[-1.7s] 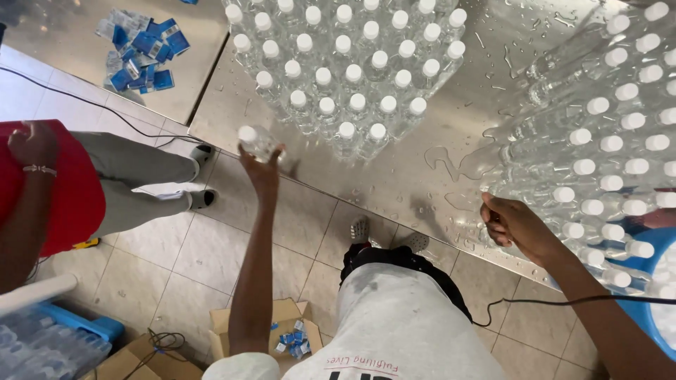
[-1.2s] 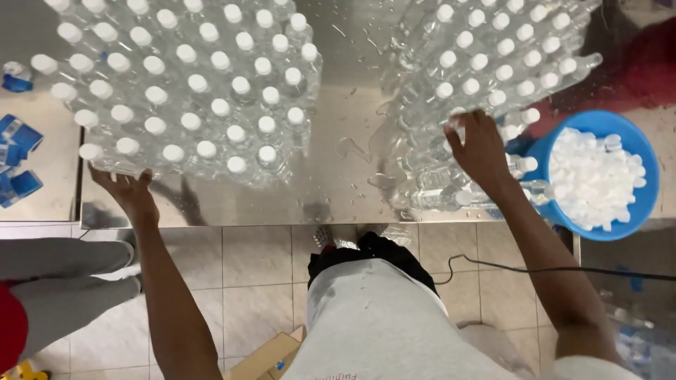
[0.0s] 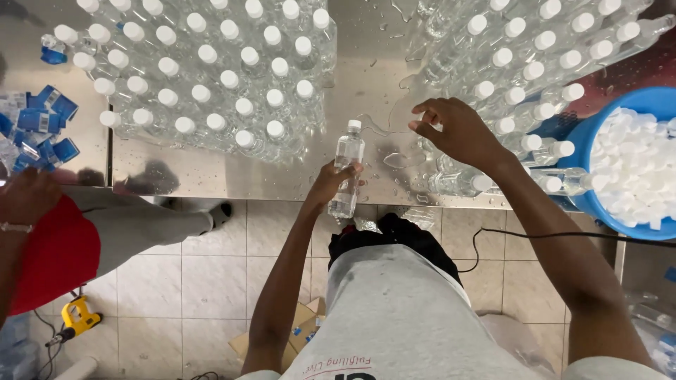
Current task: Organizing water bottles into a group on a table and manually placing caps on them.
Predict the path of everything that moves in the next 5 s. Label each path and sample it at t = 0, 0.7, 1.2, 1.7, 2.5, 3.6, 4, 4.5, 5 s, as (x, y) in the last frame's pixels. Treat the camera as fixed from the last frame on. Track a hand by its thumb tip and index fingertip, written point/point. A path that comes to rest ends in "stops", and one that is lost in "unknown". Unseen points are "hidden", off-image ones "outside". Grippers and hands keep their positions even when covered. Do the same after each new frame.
clear water bottle with white cap: (346, 172) (356, 188) (365, 199) (234, 178) (173, 150) stops
clear water bottle with white cap: hidden hidden hidden hidden (416, 144) (360, 164) (367, 177) (349, 234) (321, 192)
left hand: (358, 167)/(356, 162) (367, 201)/(375, 180) (370, 221)/(360, 185) (260, 176)/(221, 179) (336, 183)/(312, 163) (369, 172)/(369, 164) (376, 202)/(376, 180) (348, 253)/(357, 260) (322, 206)/(306, 180)
right hand: (415, 127)/(415, 114) (388, 157)/(387, 148) (396, 168)/(414, 196) (388, 140)/(394, 178) (425, 130)/(435, 129) (393, 128)/(383, 113) (392, 142)/(398, 141) (400, 218)/(405, 199) (356, 152)/(369, 194)

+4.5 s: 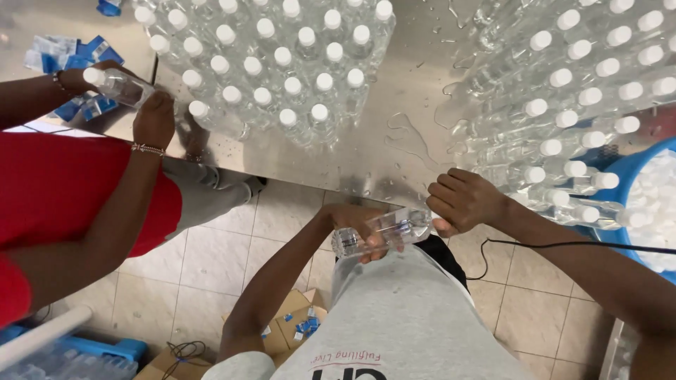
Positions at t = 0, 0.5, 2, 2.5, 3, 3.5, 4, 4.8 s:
clear water bottle with white cap: (384, 231) (348, 185) (254, 123) stops
clear water bottle with white cap: hidden hidden (420, 165) (442, 166) (471, 188) (428, 216) (341, 192) (272, 117)
left hand: (377, 249)/(383, 258) (347, 199)/(337, 170) (394, 174)/(382, 161) (401, 175)/(393, 163) (395, 201)/(402, 180) (395, 229)/(408, 209) (357, 199)/(342, 174) (276, 138)/(216, 144)
right hand: (433, 225)/(440, 207) (398, 151)/(401, 196) (446, 145)/(450, 133) (433, 152)/(435, 141) (434, 150)/(430, 142) (438, 161)/(450, 174) (405, 152)/(419, 197) (494, 203)/(512, 176)

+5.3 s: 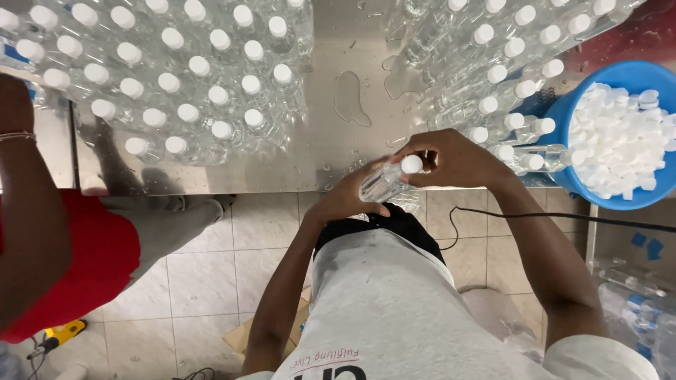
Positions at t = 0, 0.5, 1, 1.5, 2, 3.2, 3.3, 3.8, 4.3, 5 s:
clear water bottle with white cap: (387, 179) (339, 163) (349, 175) (345, 197) (350, 194) (201, 150) stops
clear water bottle with white cap: hidden hidden hidden hidden hidden (448, 59) (442, 67) (365, 134) (333, 154) (357, 179)
left hand: (389, 222)/(388, 159) (354, 165)/(352, 162) (359, 193)/(361, 177) (353, 219)/(361, 210) (346, 213)/(339, 188) (173, 154)/(124, 152) (153, 181)/(120, 190) (376, 167)/(362, 131) (356, 157)/(350, 154) (361, 201)/(364, 176)
right hand: (401, 182)/(398, 162) (385, 131)/(384, 116) (380, 139)/(370, 131) (391, 172)/(384, 145) (380, 165)/(389, 180) (463, 37)/(477, 26) (446, 51)/(463, 39) (379, 106)/(380, 87) (378, 123)/(371, 105) (389, 129)/(407, 153)

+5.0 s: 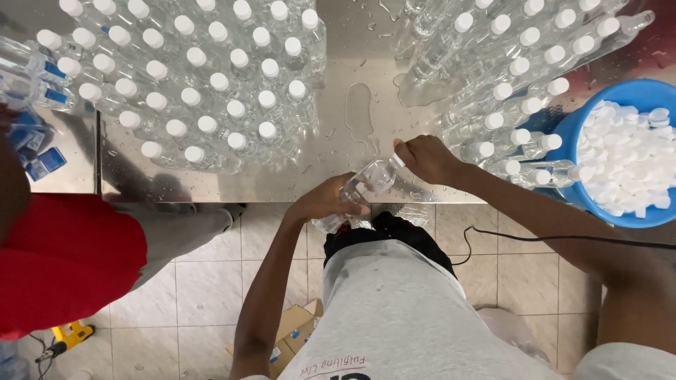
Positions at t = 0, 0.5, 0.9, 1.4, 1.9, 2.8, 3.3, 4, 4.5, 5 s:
clear water bottle with white cap: (364, 190) (350, 219) (307, 189) (224, 183) (180, 168) (199, 162) stops
clear water bottle with white cap: hidden hidden hidden hidden hidden (438, 51) (364, 152) (349, 181) (349, 191) (369, 190)
left hand: (367, 211)/(372, 187) (349, 234)/(353, 205) (320, 203)/(290, 184) (245, 166)/(201, 180) (214, 174)/(155, 172) (175, 192)/(149, 188) (376, 187)/(347, 127) (361, 179)/(361, 174) (357, 196)/(367, 181) (371, 211)/(368, 174)
right hand: (396, 143)/(414, 166) (386, 175)/(406, 199) (360, 153)/(374, 187) (386, 183)/(391, 194) (386, 191)/(392, 201) (438, 28)/(461, 13) (384, 135)/(382, 116) (384, 142)/(373, 126) (378, 155)/(374, 146) (390, 152)/(412, 179)

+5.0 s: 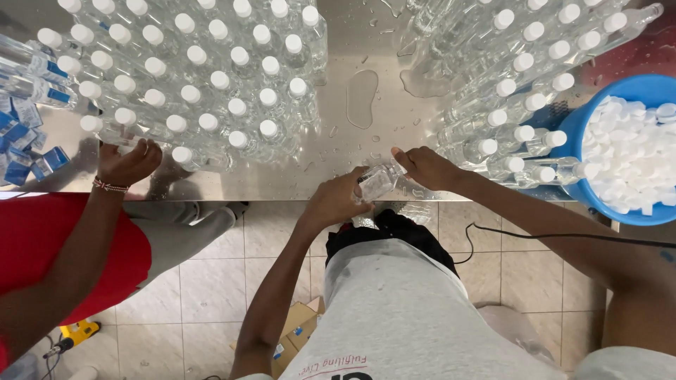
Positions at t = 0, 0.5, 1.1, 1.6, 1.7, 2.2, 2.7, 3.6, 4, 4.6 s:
clear water bottle with white cap: (372, 187) (344, 178) (343, 197) (334, 204) (323, 198) (212, 165) (178, 153) (166, 153) stops
clear water bottle with white cap: hidden hidden hidden hidden hidden hidden hidden (429, 143) (367, 163) (357, 173)
left hand: (373, 209)/(371, 171) (358, 176)/(357, 169) (355, 200)/(367, 185) (339, 201)/(350, 181) (331, 213)/(328, 181) (237, 149)/(192, 169) (216, 146)/(137, 157) (390, 179)/(370, 146) (380, 170)/(379, 150) (365, 170)/(371, 166)
right hand: (392, 149)/(415, 176) (398, 130)/(399, 136) (376, 153)/(380, 154) (368, 185)/(386, 195) (363, 160)/(384, 191) (402, 165)/(406, 183) (409, 170)/(409, 187) (432, 135)/(441, 120) (399, 110)/(404, 94) (391, 131)/(377, 118)

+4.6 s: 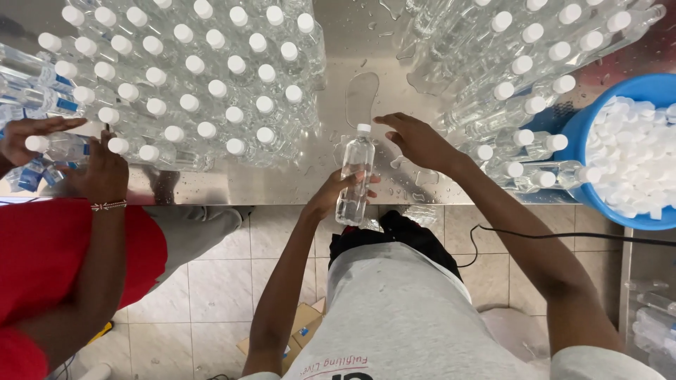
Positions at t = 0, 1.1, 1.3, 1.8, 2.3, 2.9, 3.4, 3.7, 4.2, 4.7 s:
clear water bottle with white cap: (356, 175) (353, 233) (344, 200) (204, 187) (199, 168) stops
clear water bottle with white cap: hidden hidden hidden hidden (432, 163) (365, 188) (360, 204) (345, 238) (329, 207) (227, 171)
left hand: (364, 173)/(371, 169) (359, 238)/(375, 225) (345, 218)/(340, 189) (222, 180)/(189, 193) (236, 191)/(197, 202) (372, 213)/(378, 180) (361, 226)/(359, 188) (343, 244)/(367, 240) (332, 224)/(322, 194) (243, 159)/(186, 178)
right hand: (389, 134)/(375, 121) (398, 202)/(396, 194) (373, 171)/(387, 188) (445, 139)/(454, 143) (446, 159)/(458, 146) (400, 175)/(393, 149) (394, 170)/(405, 181) (383, 215)/(395, 201) (352, 179)/(377, 207) (402, 190)/(400, 203)

